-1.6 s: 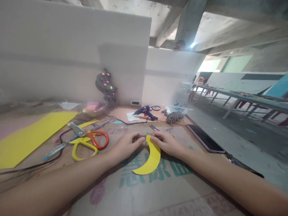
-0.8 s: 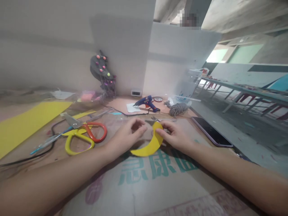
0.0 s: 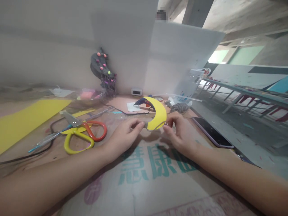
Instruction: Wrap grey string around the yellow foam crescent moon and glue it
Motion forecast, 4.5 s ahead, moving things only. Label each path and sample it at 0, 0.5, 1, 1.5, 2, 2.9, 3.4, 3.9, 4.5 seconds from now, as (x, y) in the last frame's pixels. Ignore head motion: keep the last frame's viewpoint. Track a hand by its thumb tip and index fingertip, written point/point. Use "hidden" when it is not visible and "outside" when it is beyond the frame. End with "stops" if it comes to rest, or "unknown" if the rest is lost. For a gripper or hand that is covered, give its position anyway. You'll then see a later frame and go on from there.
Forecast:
yellow foam crescent moon: (160, 114) (163, 113) (162, 115) (164, 125) (166, 130) (165, 132) (159, 143) (157, 144) (157, 144)
small metal thread snips: hidden hidden hidden (157, 119) (172, 100) (169, 111) (156, 129) (153, 133) (152, 135)
left hand: (144, 123)/(145, 129) (145, 123)/(144, 129) (142, 120)/(142, 124) (143, 122)/(141, 131) (145, 125)/(143, 133) (146, 125)/(142, 136) (146, 128)/(141, 137) stops
right hand: (164, 126)/(166, 123) (164, 117)/(166, 123) (165, 118)/(166, 128) (165, 124)/(161, 119) (173, 106)/(172, 106) (173, 116)/(164, 110) (159, 132)/(152, 127) (157, 135)/(150, 129) (157, 136)/(150, 130)

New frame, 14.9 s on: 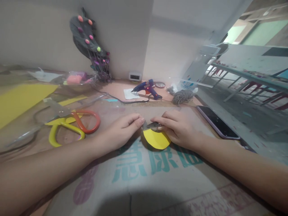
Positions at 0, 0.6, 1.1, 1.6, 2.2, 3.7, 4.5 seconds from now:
yellow foam crescent moon: (158, 140) (158, 138) (158, 139) (160, 139) (155, 136) (153, 131) (154, 132)
small metal thread snips: (155, 126) (154, 124) (153, 124) (158, 121) (166, 143) stops
left hand: (145, 119)/(138, 131) (145, 118)/(138, 129) (146, 119)/(139, 130) (146, 119)/(139, 131) (149, 122)/(143, 127) (145, 129)/(145, 132) (148, 124)/(144, 122)
right hand: (159, 127)/(152, 121) (159, 128)/(151, 119) (158, 126)/(150, 118) (160, 126)/(154, 118) (155, 132)/(158, 133) stops

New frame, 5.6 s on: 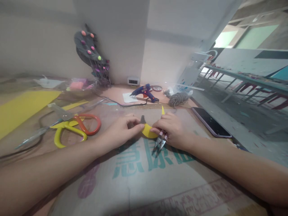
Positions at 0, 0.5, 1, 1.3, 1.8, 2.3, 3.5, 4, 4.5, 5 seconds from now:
yellow foam crescent moon: (150, 131) (150, 129) (150, 127) (150, 129) (149, 131) (148, 130) (148, 130) (149, 135) (150, 140) (150, 140)
small metal thread snips: (161, 142) (161, 140) (161, 137) (161, 140) (161, 140) (160, 138) (160, 138) (163, 142) (166, 146) (165, 146)
left hand: (145, 125)/(139, 131) (142, 123)/(139, 129) (130, 113)/(131, 119) (139, 116)/(140, 121) (138, 116)/(138, 123) (133, 114)/(131, 123) (138, 114)/(140, 122) (144, 121)/(140, 131) (144, 124)/(140, 133) (144, 124)/(139, 133)
right hand: (151, 129)/(154, 130) (151, 128)/(155, 129) (153, 126)/(155, 127) (152, 127)/(155, 130) (151, 128)/(156, 131) (151, 127)/(154, 130) (150, 128)/(154, 130) (151, 131)/(156, 135) (153, 135)/(159, 139) (152, 134)/(156, 138)

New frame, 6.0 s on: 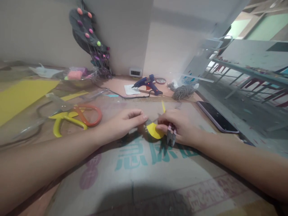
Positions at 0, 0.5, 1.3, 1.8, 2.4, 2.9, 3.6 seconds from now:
yellow foam crescent moon: (155, 131) (160, 136) (158, 133) stops
small metal thread snips: (171, 135) (160, 126) (155, 125) stops
right hand: (157, 127)/(160, 125) (161, 132)/(155, 119) (158, 127)/(154, 123) (159, 126)/(155, 122) (157, 126)/(155, 121) stops

